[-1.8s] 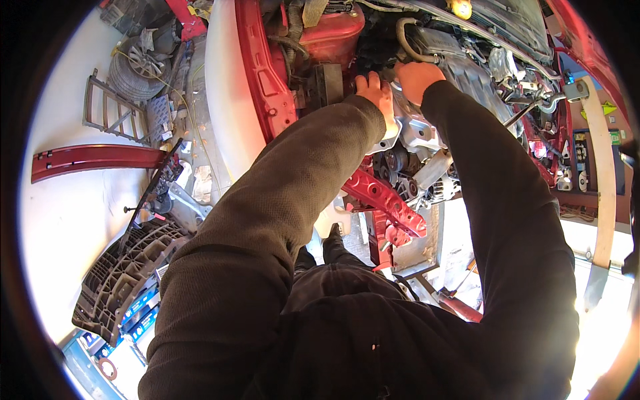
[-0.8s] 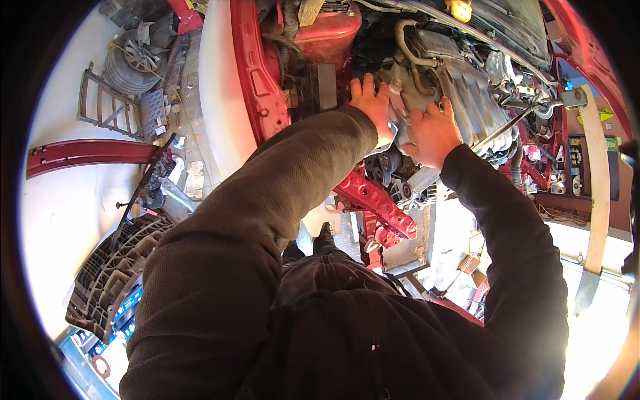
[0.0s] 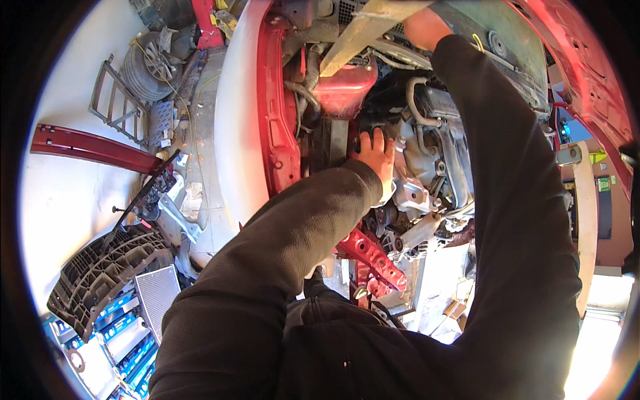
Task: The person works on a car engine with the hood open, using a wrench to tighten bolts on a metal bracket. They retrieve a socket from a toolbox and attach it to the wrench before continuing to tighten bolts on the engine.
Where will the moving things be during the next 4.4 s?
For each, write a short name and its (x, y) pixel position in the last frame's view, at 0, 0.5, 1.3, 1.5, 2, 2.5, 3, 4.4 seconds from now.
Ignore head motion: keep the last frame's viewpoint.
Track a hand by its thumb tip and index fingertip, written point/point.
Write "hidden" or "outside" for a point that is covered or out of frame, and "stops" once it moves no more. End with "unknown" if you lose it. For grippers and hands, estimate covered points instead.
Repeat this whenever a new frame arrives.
steel mounting bolt: hidden (441, 167) (412, 186) (410, 183) (410, 182) (419, 191) (443, 200) (443, 200)
silver metal mount bracket: (385, 192) (381, 193) (376, 195) (375, 195) (376, 195) (374, 195) (372, 199) (368, 197)
left hand: (385, 173)/(389, 140) (385, 176)/(388, 137) (383, 177)/(388, 134) (384, 177)/(387, 135) (384, 177)/(387, 134) (382, 177)/(387, 134) (386, 194)/(411, 169) (385, 194)/(408, 173)
right hand: (402, 21)/(398, 12) (448, 150)/(454, 145) (414, 188)/(417, 182) (411, 186)/(419, 181) (410, 188)/(420, 184) (412, 191)/(419, 179) (456, 215)/(458, 216) (435, 234)/(432, 231)

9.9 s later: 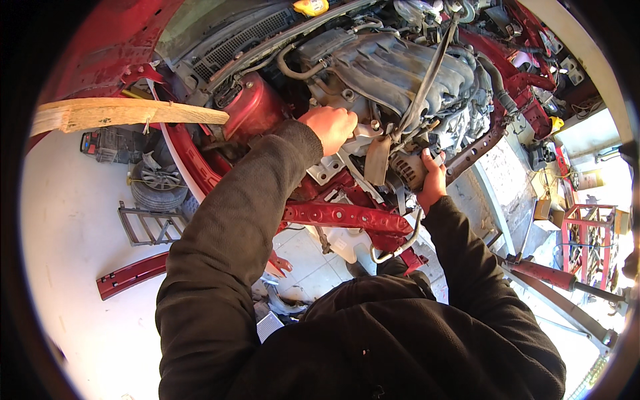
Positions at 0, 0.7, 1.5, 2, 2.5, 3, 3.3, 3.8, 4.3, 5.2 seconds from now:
left hand: (347, 133)/(341, 127) (347, 130)/(339, 131) (347, 136)/(349, 128) (310, 164)/(304, 156) (321, 161)/(319, 150) (475, 329)/(482, 323) (502, 373)/(508, 369) (510, 366)/(515, 358) (534, 363)/(538, 357) (586, 289)/(584, 286)
right hand: (425, 151)/(433, 148) (426, 149)/(432, 146) (425, 149)/(431, 145) (442, 195)/(449, 192) (444, 321)/(446, 325) (434, 353)/(435, 351) (477, 373)/(479, 366) (472, 393)/(470, 390) (507, 388)/(503, 387) (560, 350)/(558, 351)

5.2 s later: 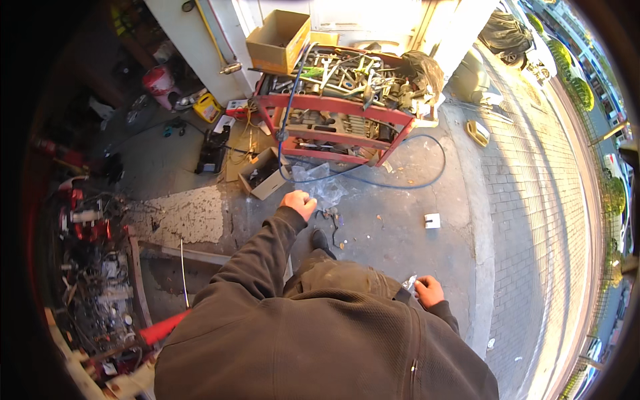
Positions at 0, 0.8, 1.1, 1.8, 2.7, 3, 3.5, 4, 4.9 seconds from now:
L-shaped steel socket wrench: (330, 77) (330, 77) (330, 77) (379, 85) (428, 50) (429, 55) (393, 64) (386, 64) (366, 72)
ratchet wrench with dark handle: (372, 94) (372, 94) (372, 94) (372, 94) (367, 91) (357, 83) (354, 69) (354, 71) (295, 71)
dark steel socket: hidden hidden hidden hidden (376, 79) (372, 72) (376, 58) (374, 72) (354, 69)
left hand: (314, 200)/(305, 204) (297, 66)/(292, 60) (318, 58)/(315, 57) (372, 95)/(371, 103) (369, 106)/(359, 100) (353, 93)/(349, 91) (352, 80)/(346, 77) (348, 62)/(358, 76) (278, 60)/(297, 67)
right hand: (414, 282)/(415, 283) (394, 93)/(393, 86) (390, 100)/(390, 96) (386, 74)/(377, 81) (444, 41)/(445, 50) (444, 46)/(445, 54) (380, 54)/(374, 58) (371, 65)/(372, 74) (352, 60)/(355, 67)

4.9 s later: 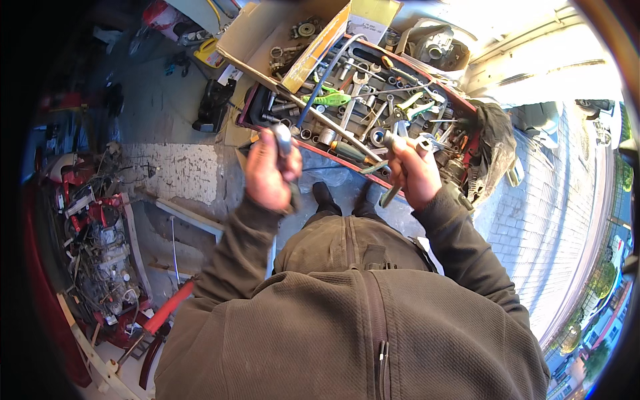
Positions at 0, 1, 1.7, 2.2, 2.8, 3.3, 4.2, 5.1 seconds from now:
open yellow cardboard box: (285, 42) (265, 29) (268, 28) (242, 32) (160, 97) (172, 108) (275, 27) (277, 41)
L-shaped steel socket wrench: (405, 172) (424, 190) (408, 198) (408, 174) hidden hidden (366, 181) (389, 234)
ratchet wrench with dark handle: (285, 155) (226, 70) (249, 60) (217, 69) (143, 174) (160, 185) (274, 77) (338, 211)
shiny steel socket: hidden hidden hidden hidden hidden (297, 55) (350, 174) (368, 212)
left hand: (258, 129)/(292, 137) (244, 60)/(231, 53) (261, 60)/(251, 50) (232, 60)/(219, 55) (157, 150)/(142, 152) (175, 164)/(160, 163) (286, 78)/(281, 70) (357, 227)/(357, 213)
right hand: (393, 144)/(392, 158) (403, 173)/(399, 178) (388, 189)/(386, 193) (389, 170)/(392, 173) (311, 56)/(317, 42) (303, 63)/(306, 45) (343, 183)/(364, 163) (373, 228)/(380, 205)

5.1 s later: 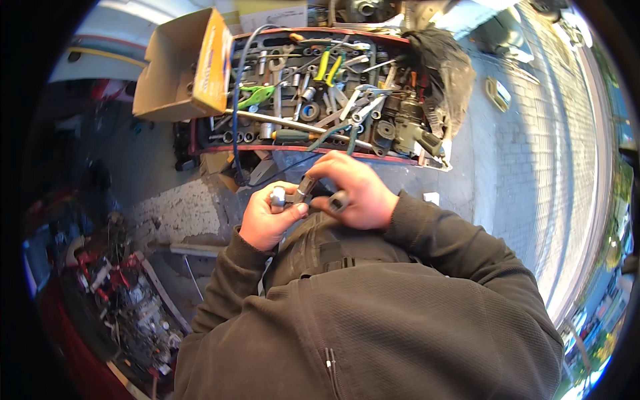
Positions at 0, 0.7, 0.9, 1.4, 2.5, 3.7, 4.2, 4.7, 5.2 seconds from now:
L-shaped steel socket wrench: (338, 202) (278, 272) (272, 339) outside outside (142, 366) (142, 367) stops
ratchet wrench with dark handle: (280, 197) (277, 304) (295, 340) (335, 397) outside (198, 391) (182, 389) (149, 377) (141, 374)
left hand: (306, 206)/(304, 192) (297, 295)/(284, 287) (307, 337)/(294, 333) (334, 395)/(328, 396) outside (196, 388)/(195, 387) (181, 388)/(179, 387) (149, 378)/(146, 375) (140, 374)/(140, 371)
right hand: (320, 202)/(313, 176) (267, 208)/(231, 236) (229, 335)/(224, 341) outside outside (132, 371)/(130, 368) (134, 371)/(131, 367) (134, 370)/(132, 367) (157, 371)/(154, 367)

